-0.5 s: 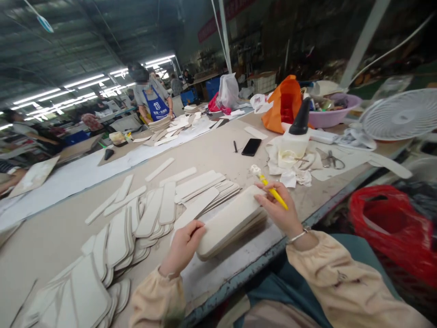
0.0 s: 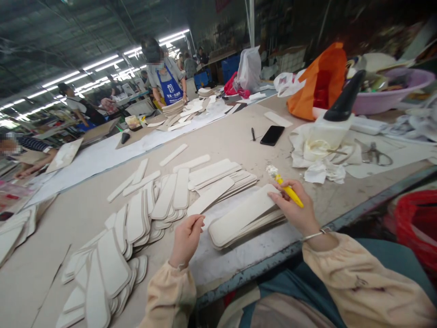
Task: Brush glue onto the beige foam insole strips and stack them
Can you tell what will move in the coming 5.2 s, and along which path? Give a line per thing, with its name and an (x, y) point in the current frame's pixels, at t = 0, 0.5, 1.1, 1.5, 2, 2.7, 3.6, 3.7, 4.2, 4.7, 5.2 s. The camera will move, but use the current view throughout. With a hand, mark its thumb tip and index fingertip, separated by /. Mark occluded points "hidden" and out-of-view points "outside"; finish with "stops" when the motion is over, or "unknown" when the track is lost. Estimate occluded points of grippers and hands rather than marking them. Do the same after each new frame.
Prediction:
yellow-handled glue brush: (287, 188) (286, 188) (284, 189) (283, 190) (261, 209) (288, 193) (285, 188) (287, 188) (317, 158) (338, 166) (342, 170)
beige foam insole strip: (244, 214) (244, 214) (243, 216) (242, 217) (241, 220) (242, 218) (244, 216) (244, 214) (267, 223) (319, 233) (322, 230)
left hand: (202, 219)/(205, 219) (206, 244)/(215, 236) (207, 243)/(219, 236) (208, 242)/(219, 235) (207, 242)/(218, 236) (208, 228)/(207, 218) (220, 228)/(216, 219) (220, 227)/(215, 215) (256, 224)/(258, 223) (305, 256)/(311, 253) (315, 261)/(319, 260)
right hand: (271, 193)/(280, 188) (271, 194)/(280, 188) (273, 196)/(277, 189) (274, 197)/(274, 190) (260, 215)/(257, 215) (279, 196)/(281, 192) (276, 198)/(279, 191) (275, 197)/(282, 190) (296, 171)/(311, 161) (319, 168)/(332, 164) (324, 170)/(334, 168)

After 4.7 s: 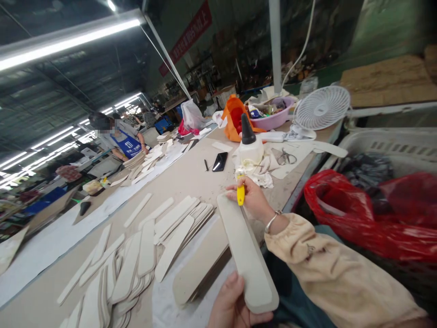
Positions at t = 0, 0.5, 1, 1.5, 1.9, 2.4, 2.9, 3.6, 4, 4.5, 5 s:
yellow-handled glue brush: (240, 189) (244, 191) (243, 192) (242, 194) (240, 195) (242, 196) (242, 198) (241, 201) stops
left hand: (245, 277)/(255, 270) (258, 277)/(266, 272) (262, 280)/(266, 277) (264, 284)/(265, 280) (258, 285)/(261, 281) (258, 288)/(262, 283) (249, 278)/(255, 270) (245, 268)/(251, 263) (245, 269)/(252, 265) (244, 271)/(249, 262) (246, 268)/(249, 262)
right hand: (227, 196)/(239, 187) (230, 196)/(242, 189) (230, 198)/(242, 190) (229, 200)/(241, 191) (227, 204)/(240, 192) (229, 203)/(242, 192) (228, 207)/(242, 194) (226, 211)/(241, 196) stops

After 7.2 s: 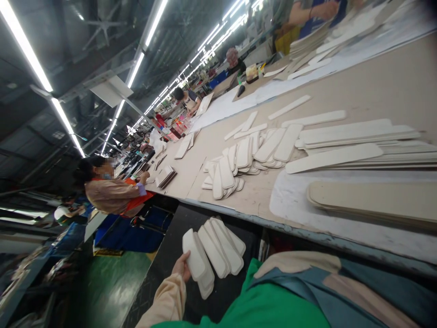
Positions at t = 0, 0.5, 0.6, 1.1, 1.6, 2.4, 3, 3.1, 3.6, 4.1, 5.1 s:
yellow-handled glue brush: hidden hidden hidden hidden (428, 190) outside (371, 195) (367, 196) outside outside (387, 203)

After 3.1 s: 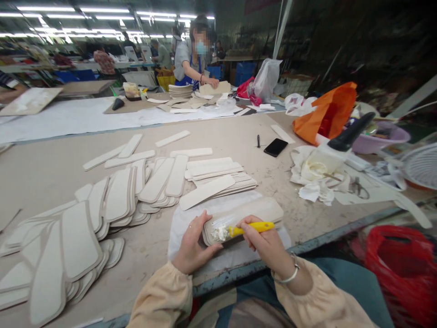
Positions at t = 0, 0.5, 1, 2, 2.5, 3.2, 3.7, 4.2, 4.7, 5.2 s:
yellow-handled glue brush: (241, 231) (294, 213) (271, 227) (252, 237) (240, 233) (272, 242) (255, 254) (329, 233) (349, 232) (330, 212)
beige foam insole strip: (207, 191) (207, 191) (207, 191) (207, 191) (207, 191) (207, 191) (207, 191) (207, 191) (214, 188) (244, 211)
left hand: (221, 245)/(207, 211) (218, 240)/(208, 211) (217, 241)/(209, 212) (218, 242)/(207, 210) (220, 244)/(206, 211) (217, 241)/(206, 212) (218, 242)/(208, 213) (211, 242)/(206, 216) (196, 202)/(196, 200) (217, 216)/(213, 214)
right hand: (243, 223)/(241, 229) (295, 206)/(293, 215) (269, 228)/(263, 225) (255, 234)/(249, 239) (240, 229)/(235, 235) (269, 245)/(262, 237) (254, 261)/(247, 255) (327, 228)/(318, 225) (352, 231)/(341, 226) (319, 218)/(320, 212)

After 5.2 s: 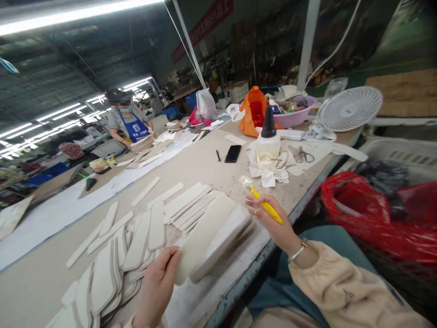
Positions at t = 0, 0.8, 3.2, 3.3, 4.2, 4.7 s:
yellow-handled glue brush: (262, 201) (248, 203) (252, 212) (251, 211) (264, 167) (278, 171)
beige foam insole strip: (203, 236) (221, 236) (216, 240) (217, 239) (254, 231) (267, 228)
left hand: (181, 254)/(183, 252) (180, 275)/(182, 269) unknown
right hand: (256, 211)/(258, 204) (237, 210)/(245, 205) (243, 218)/(246, 215) (244, 218)/(247, 215) (254, 176)/(264, 171) (266, 176)/(274, 175)

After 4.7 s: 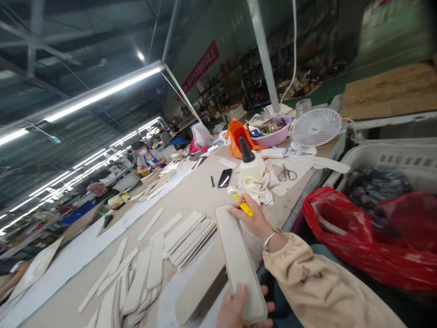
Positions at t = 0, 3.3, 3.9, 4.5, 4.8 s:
yellow-handled glue brush: (242, 204) (258, 223) (260, 225) (248, 223) (240, 222)
left hand: (243, 283)/(253, 287) (209, 273)/(209, 267) (236, 248)/(238, 239) (222, 242)/(227, 241) (213, 237)/(218, 237)
right hand: (231, 211)/(241, 207) (256, 205)/(259, 216) (259, 206)/(262, 215) (255, 208)/(257, 217) (251, 210)/(251, 216)

